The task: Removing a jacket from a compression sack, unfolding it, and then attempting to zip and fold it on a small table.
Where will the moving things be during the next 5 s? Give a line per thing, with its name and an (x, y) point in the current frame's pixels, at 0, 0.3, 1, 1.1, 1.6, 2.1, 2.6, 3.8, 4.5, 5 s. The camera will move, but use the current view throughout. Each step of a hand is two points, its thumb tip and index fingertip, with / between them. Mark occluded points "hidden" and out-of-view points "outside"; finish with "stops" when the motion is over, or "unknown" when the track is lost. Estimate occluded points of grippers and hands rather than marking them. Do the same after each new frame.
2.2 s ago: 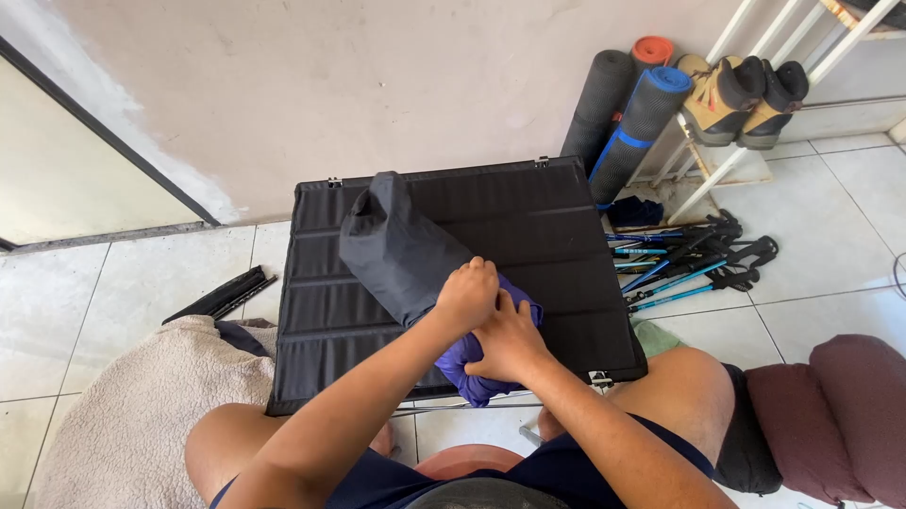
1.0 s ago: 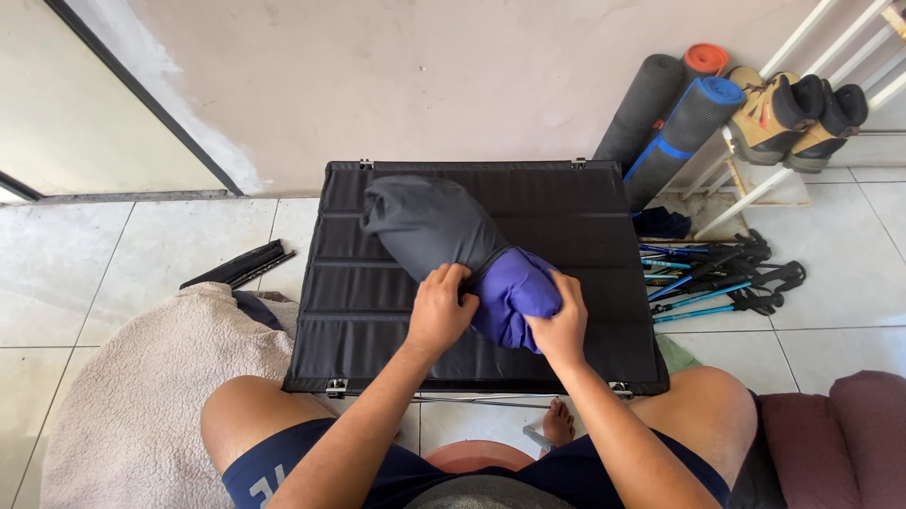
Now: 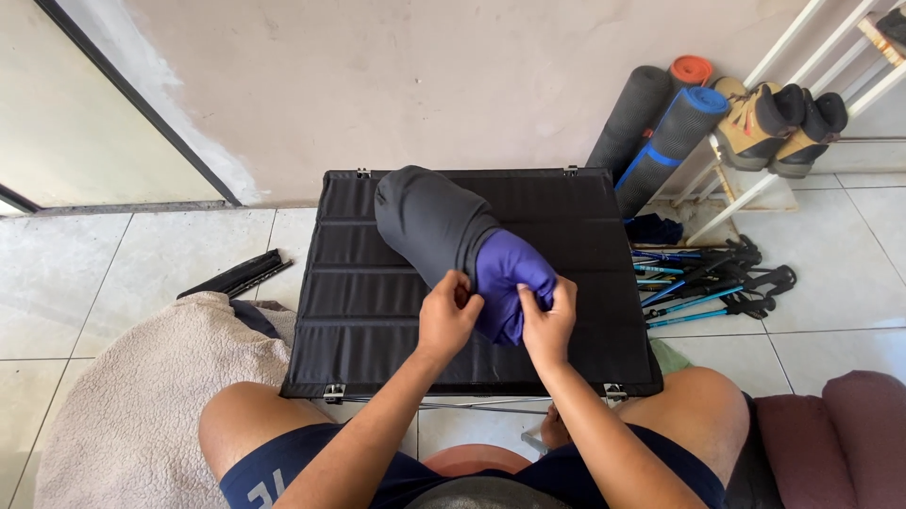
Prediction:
dark gray drawstring compression sack: (432, 223) (422, 213) (447, 226) (435, 229) (428, 227) (427, 228) (455, 210) (491, 221) (456, 219) (462, 231)
purple jacket: (510, 283) (489, 282) (524, 278) (512, 275) (490, 297) (495, 300) (528, 260) (535, 277) (480, 297) (523, 294)
left hand: (479, 300)/(468, 295) (454, 267)/(447, 276) (501, 309)/(493, 314) (486, 312)/(478, 319) (452, 311)/(458, 292) (454, 310)/(455, 309) (453, 311)/(452, 305) (474, 315)/(467, 320) (446, 285)/(440, 287) (478, 323)/(468, 331)
right hand: (519, 286)/(536, 280) (466, 334)/(505, 275) (513, 301)/(512, 287) (498, 321)/(496, 298) (481, 331)/(479, 290) (456, 345)/(459, 319) (465, 300)/(465, 283) (477, 308)/(486, 316) (465, 327)/(466, 290) (460, 327)/(469, 315)

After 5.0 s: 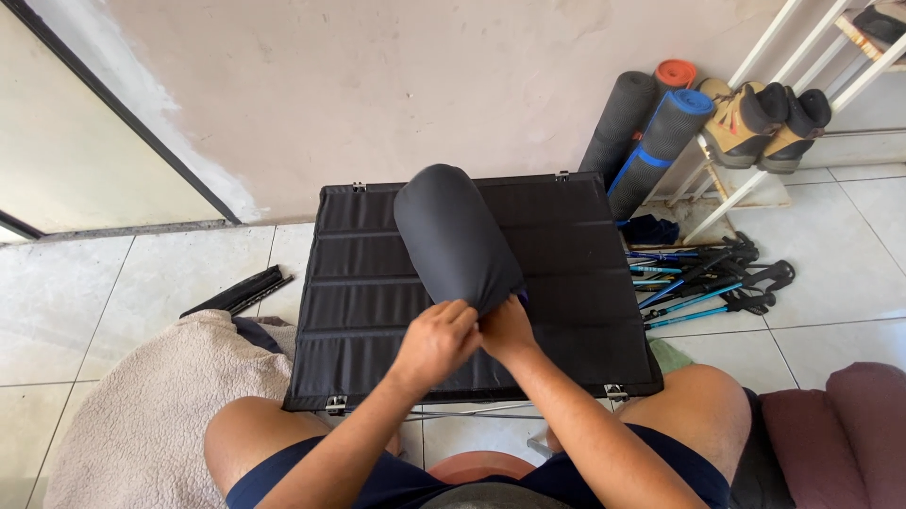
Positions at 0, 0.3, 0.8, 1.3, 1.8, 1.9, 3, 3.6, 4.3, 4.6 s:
dark gray drawstring compression sack: (454, 238) (425, 261) (412, 250) (416, 258) (409, 247) (407, 246) (456, 239) (434, 251) (410, 252) (401, 244)
purple jacket: (520, 297) (473, 339) (483, 305) (494, 310) (466, 331) (462, 334) (494, 297) (510, 303) (493, 289) (481, 289)
left hand: (474, 328)/(465, 337) (433, 370)/(421, 378) (459, 328)/(437, 306) (478, 303)/(477, 307) (468, 302)/(464, 305) (461, 302)/(456, 304) (470, 311)/(461, 282) (474, 310)/(473, 314) (447, 322)/(447, 323) (454, 305)/(467, 277)
right hand: (458, 333)/(467, 320) (477, 317)/(482, 327) (453, 356)/(456, 327) (459, 338)/(460, 317) (461, 317)/(461, 320) (463, 320)/(463, 312) (497, 298)/(505, 270) (477, 331)/(481, 329) (482, 311)/(468, 311) (476, 324)/(488, 311)

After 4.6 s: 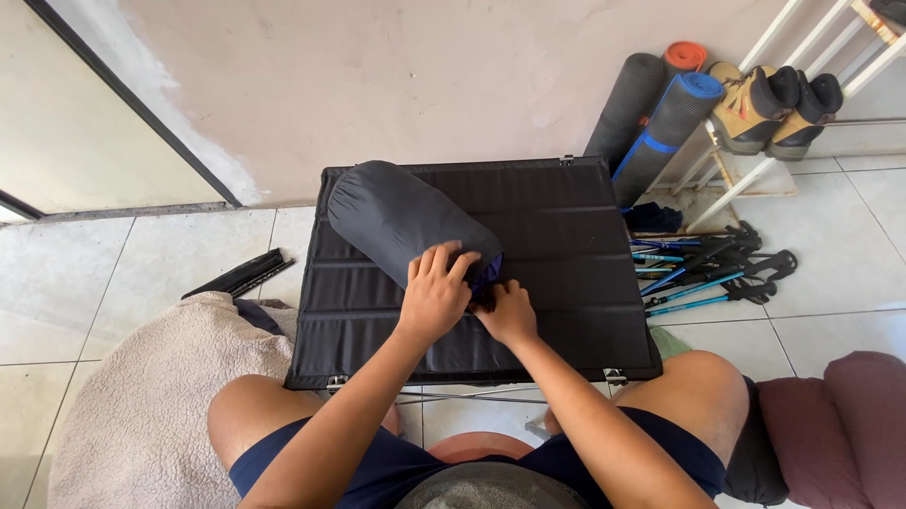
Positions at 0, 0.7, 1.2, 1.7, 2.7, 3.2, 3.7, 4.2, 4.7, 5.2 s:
dark gray drawstring compression sack: (409, 226) (389, 213) (398, 217) (399, 224) (421, 229) (414, 207) (421, 210) (416, 211) (419, 214) (419, 223)
purple jacket: (487, 273) (458, 259) (469, 270) (464, 283) (471, 293) hidden hidden hidden hidden (438, 297)
left hand: (461, 286)/(474, 259) (431, 240)/(450, 216) (463, 285)/(459, 235) (460, 278)/(450, 242) (434, 307)/(496, 264) (458, 249)/(467, 243) (454, 264)/(483, 256) (452, 280)/(468, 260) (461, 266)/(481, 237) (474, 331)/(468, 326)
right hand: (480, 308)/(493, 296) (534, 328)/(545, 344) (555, 327)/(568, 329) (456, 300)/(462, 297) (505, 307)/(499, 326) (496, 329)/(494, 348) (499, 332)/(498, 352) (497, 334)/(496, 354) (494, 338)/(493, 357) (561, 350)/(559, 357)

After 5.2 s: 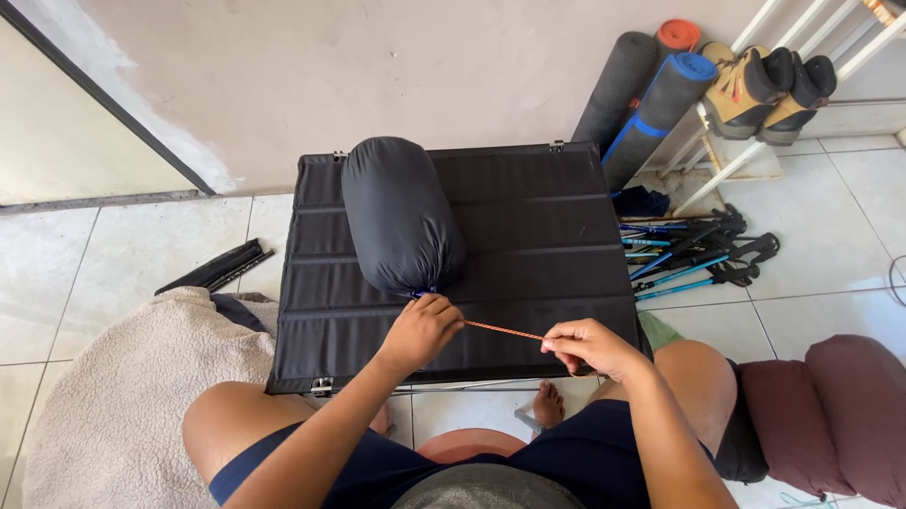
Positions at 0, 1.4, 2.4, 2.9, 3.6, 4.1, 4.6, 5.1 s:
purple jacket: (422, 293) (423, 289) (423, 289) (423, 289) (423, 289) (416, 302) (419, 304) (422, 314)
left hand: (460, 327)/(454, 322) (480, 345)/(475, 325) (496, 349)/(492, 346) (466, 329)/(464, 328) (474, 331)/(472, 330) (451, 319)/(449, 325) stops
right hand: (550, 345)/(548, 352) (523, 316)/(521, 302) (498, 359)/(499, 324) (558, 382)/(545, 369) (470, 346)/(467, 352) (485, 380)/(486, 398) (539, 346)/(536, 362) (548, 374)/(556, 389)

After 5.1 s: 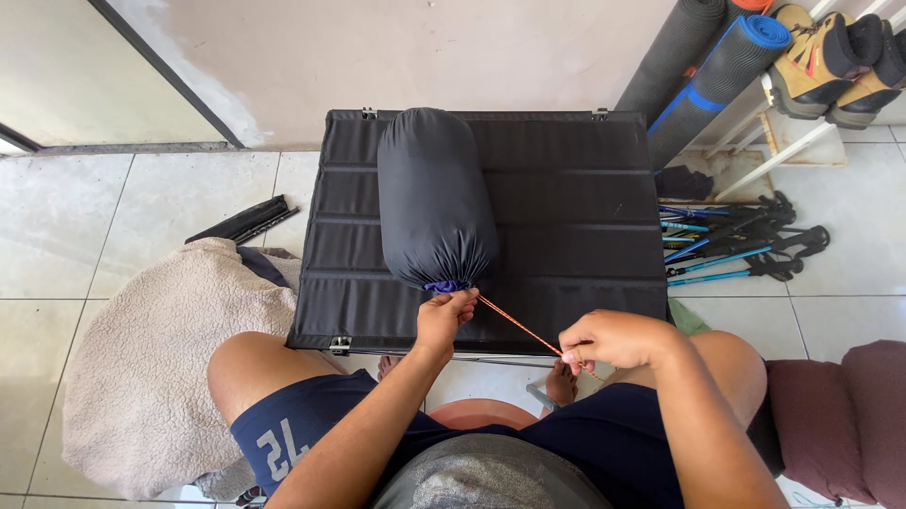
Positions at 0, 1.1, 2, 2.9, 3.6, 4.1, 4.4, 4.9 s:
dark gray drawstring compression sack: (436, 199) (446, 199) (471, 199) (476, 199) stops
purple jacket: (443, 287) (461, 284) (483, 285) (497, 288) (497, 283) (501, 280) stops
left hand: (477, 290)/(472, 297) (484, 291)/(484, 295) (494, 293)/(486, 307) (514, 273)/(515, 234) (498, 293)/(495, 302) (502, 285)/(500, 295) (499, 295)/(508, 306) (487, 318)/(485, 330)
right hand: (569, 356)/(577, 372) (489, 300)/(494, 302) (497, 319)/(507, 327) (502, 329)/(504, 339) (503, 330)/(505, 344) (503, 327)/(511, 339) (519, 329)/(521, 335) (513, 291)/(505, 299)

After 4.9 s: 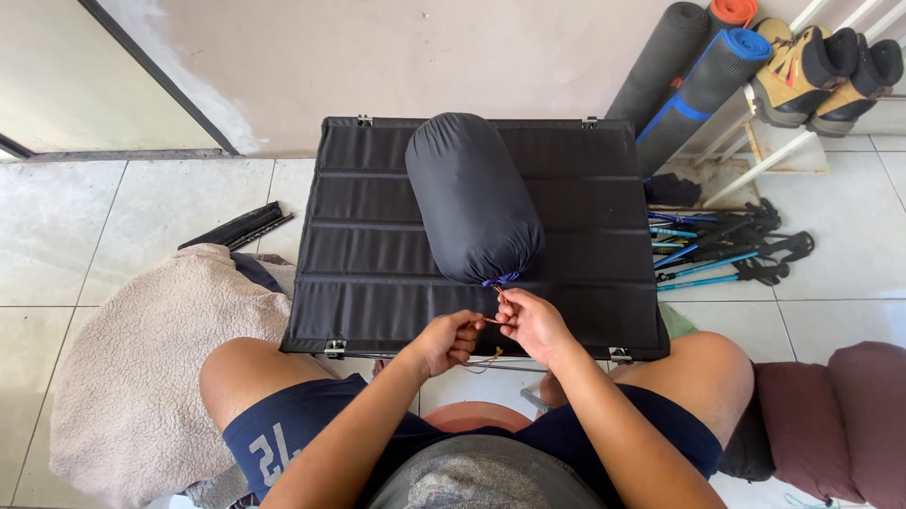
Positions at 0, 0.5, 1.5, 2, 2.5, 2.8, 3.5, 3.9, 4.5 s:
left hand: (480, 316)/(478, 328) (495, 302)/(493, 304) (486, 306)/(485, 308) (485, 306)/(485, 309) (506, 294)/(502, 296) (497, 287)/(493, 292) (490, 297)/(491, 304) (493, 298)/(496, 304) (496, 299)/(498, 307)
right hand: (505, 289)/(498, 297) (498, 313)/(499, 316) (508, 300)/(500, 288) (501, 296)/(497, 293) (515, 295)/(509, 292) (512, 296)/(508, 292) (521, 277)/(526, 282) (530, 275)/(529, 281) (534, 282)/(531, 287)

